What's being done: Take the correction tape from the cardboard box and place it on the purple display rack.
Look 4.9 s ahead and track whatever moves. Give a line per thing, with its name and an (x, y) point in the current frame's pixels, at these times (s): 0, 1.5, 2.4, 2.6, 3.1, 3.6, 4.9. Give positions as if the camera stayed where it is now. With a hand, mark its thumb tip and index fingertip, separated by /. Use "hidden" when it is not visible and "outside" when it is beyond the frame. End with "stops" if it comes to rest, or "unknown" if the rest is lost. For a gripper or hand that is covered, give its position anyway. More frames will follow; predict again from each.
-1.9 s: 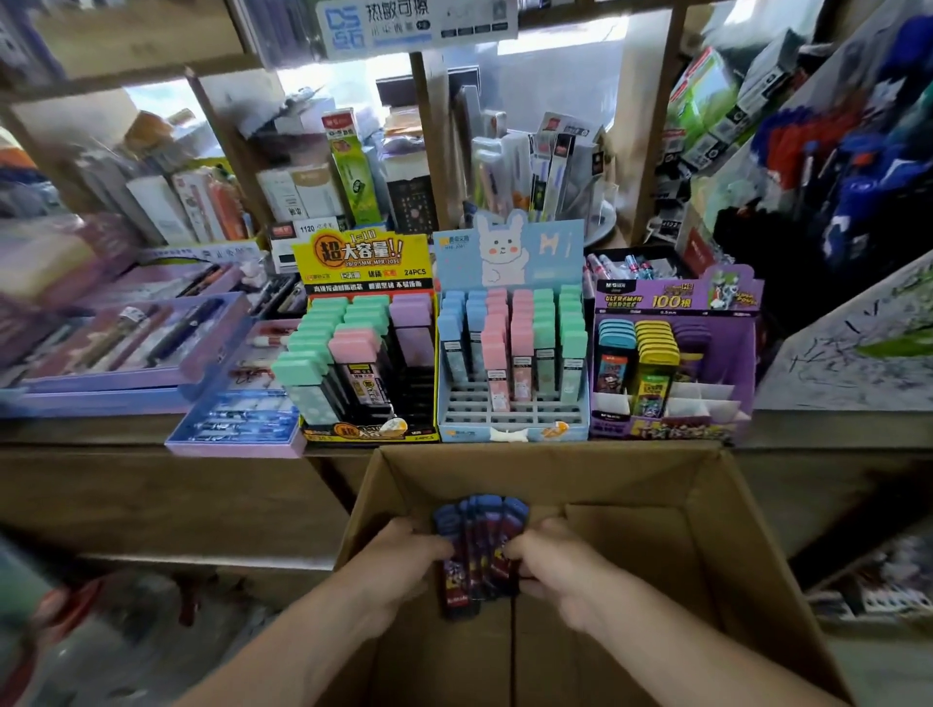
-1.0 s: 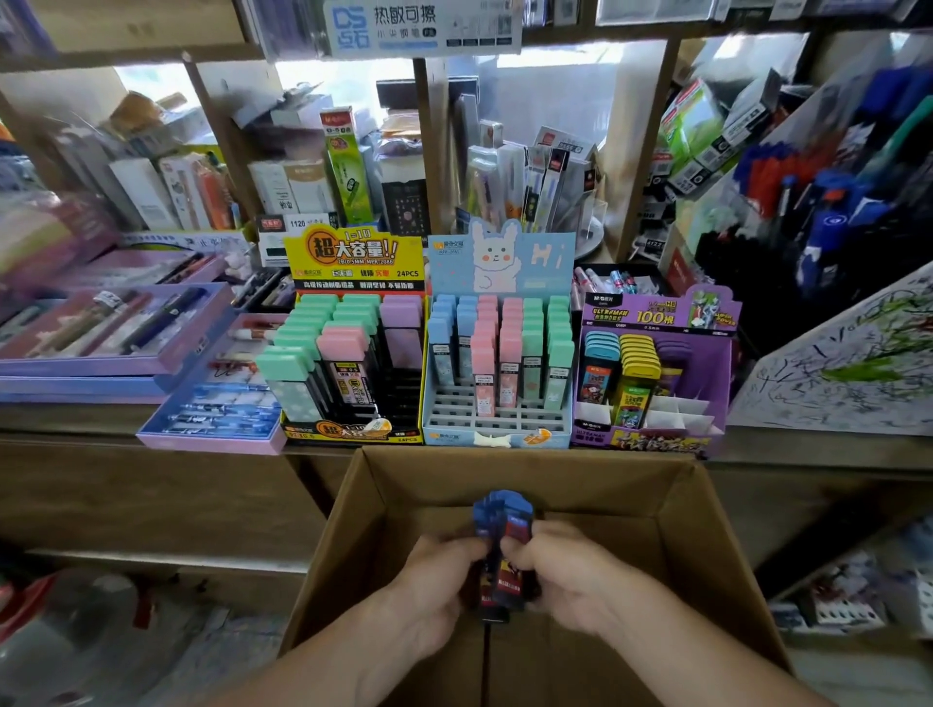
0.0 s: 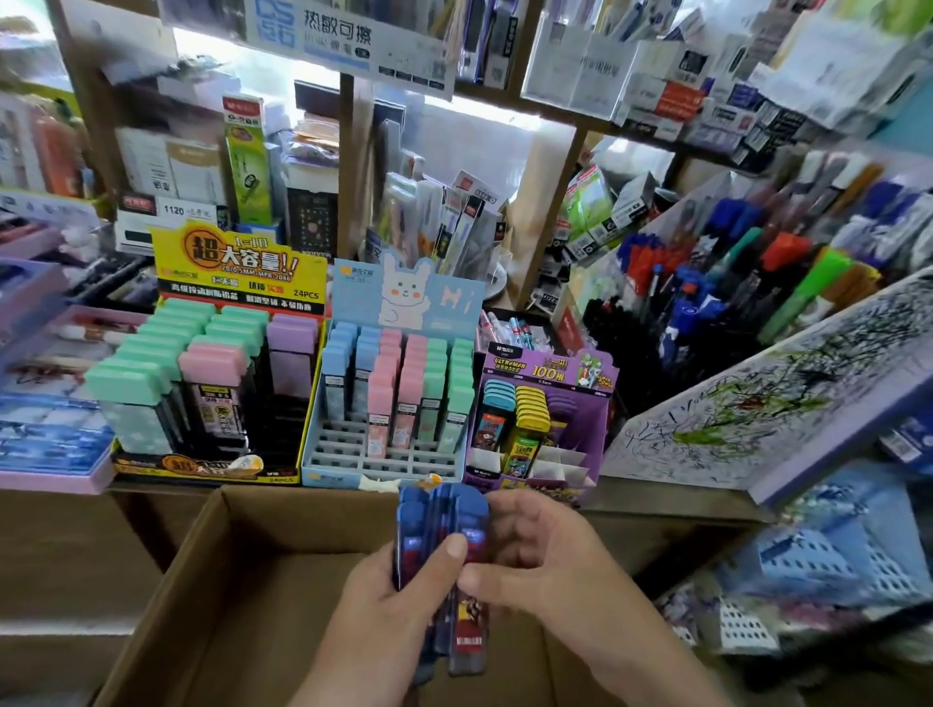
blue-capped correction tape case: hidden hidden hidden hidden (461, 573) (543, 484) (582, 424)
blue-capped correction tape case: (434, 576) (416, 570) (423, 574) (424, 573) (416, 575) stops
left hand: (463, 537)/(471, 516) (445, 556)/(446, 546) (451, 556)/(454, 546) (455, 552)/(463, 549) (463, 558)/(472, 547) (453, 554)/(466, 548) (465, 580)/(464, 553)
right hand: (455, 579)/(465, 514) (621, 387)/(613, 370) (598, 409)/(611, 413) (593, 409)/(601, 412) (481, 502)/(478, 497) (570, 441)/(567, 434) (600, 411)/(605, 407)

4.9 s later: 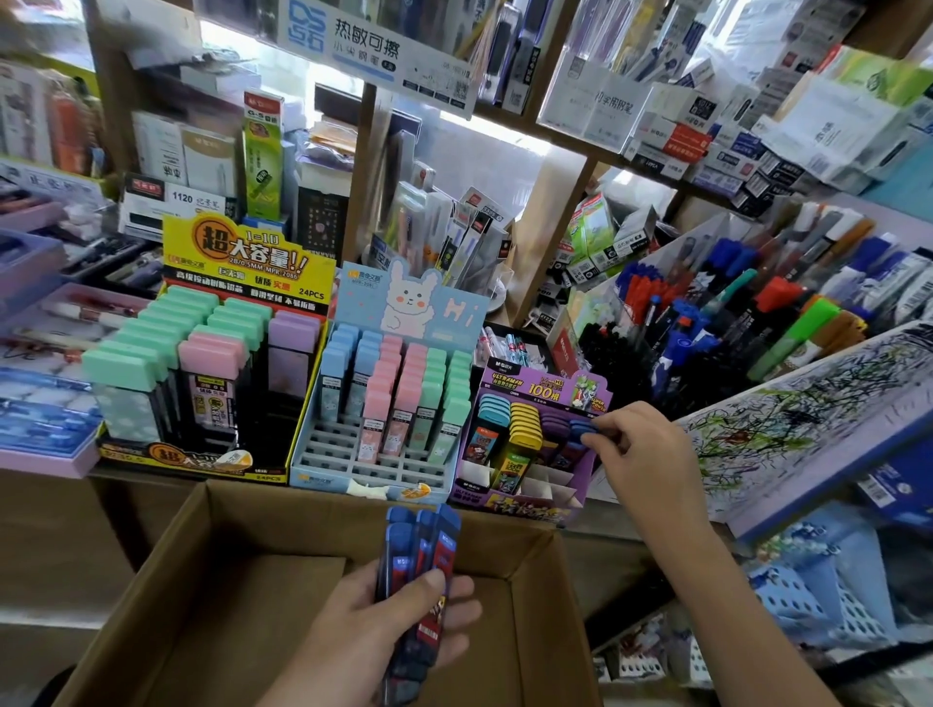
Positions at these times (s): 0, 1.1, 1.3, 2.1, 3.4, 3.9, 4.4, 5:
blue-capped correction tape case: (434, 583) (535, 508) (588, 471) (575, 446) (577, 447) hidden hidden hidden
blue-capped correction tape case: hidden (419, 600) (419, 601) (418, 605) (457, 589) (592, 458) (589, 445) (573, 458)
left hand: (449, 592)/(449, 565) (445, 578)/(453, 569) (447, 580)/(454, 570) (445, 598)/(457, 585) (455, 592)/(459, 573) (437, 570)/(456, 580) (442, 579)/(456, 580) (434, 582)/(455, 576)
right hand: (591, 434)/(596, 430) (575, 478)/(567, 468) (623, 446)/(621, 437) (595, 439)/(600, 427) (490, 516)/(481, 524) (628, 436)/(625, 423) (622, 428)/(609, 413) (592, 447)/(596, 440)

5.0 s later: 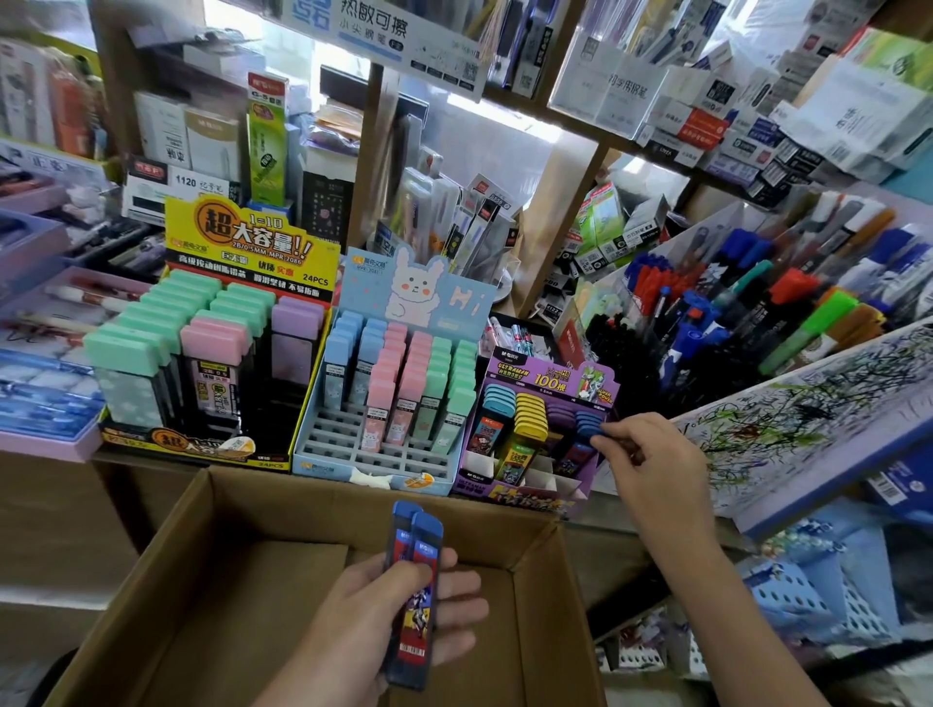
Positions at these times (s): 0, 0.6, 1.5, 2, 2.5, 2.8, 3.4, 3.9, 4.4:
blue-capped correction tape case: (417, 602) (440, 592) (598, 470) (589, 448) (580, 459) (582, 461) (582, 461) hidden hidden
blue-capped correction tape case: (399, 580) (406, 577) (407, 593) (419, 601) (434, 601) (462, 562) (616, 455) (607, 440) (601, 446)
left hand: (437, 572)/(458, 567) (455, 573)/(461, 559) (428, 547)/(447, 569) (435, 555)/(456, 580) (459, 563)/(478, 564) (481, 546)/(473, 545) (629, 448)/(621, 451) (617, 430)/(622, 413) (609, 449)/(613, 418)
right hand: (598, 439)/(602, 433) (494, 503)/(486, 506) (635, 444)/(630, 434) (619, 433)/(617, 413) (604, 446)/(607, 429) (623, 489)/(624, 477) (614, 519)/(614, 514) stops

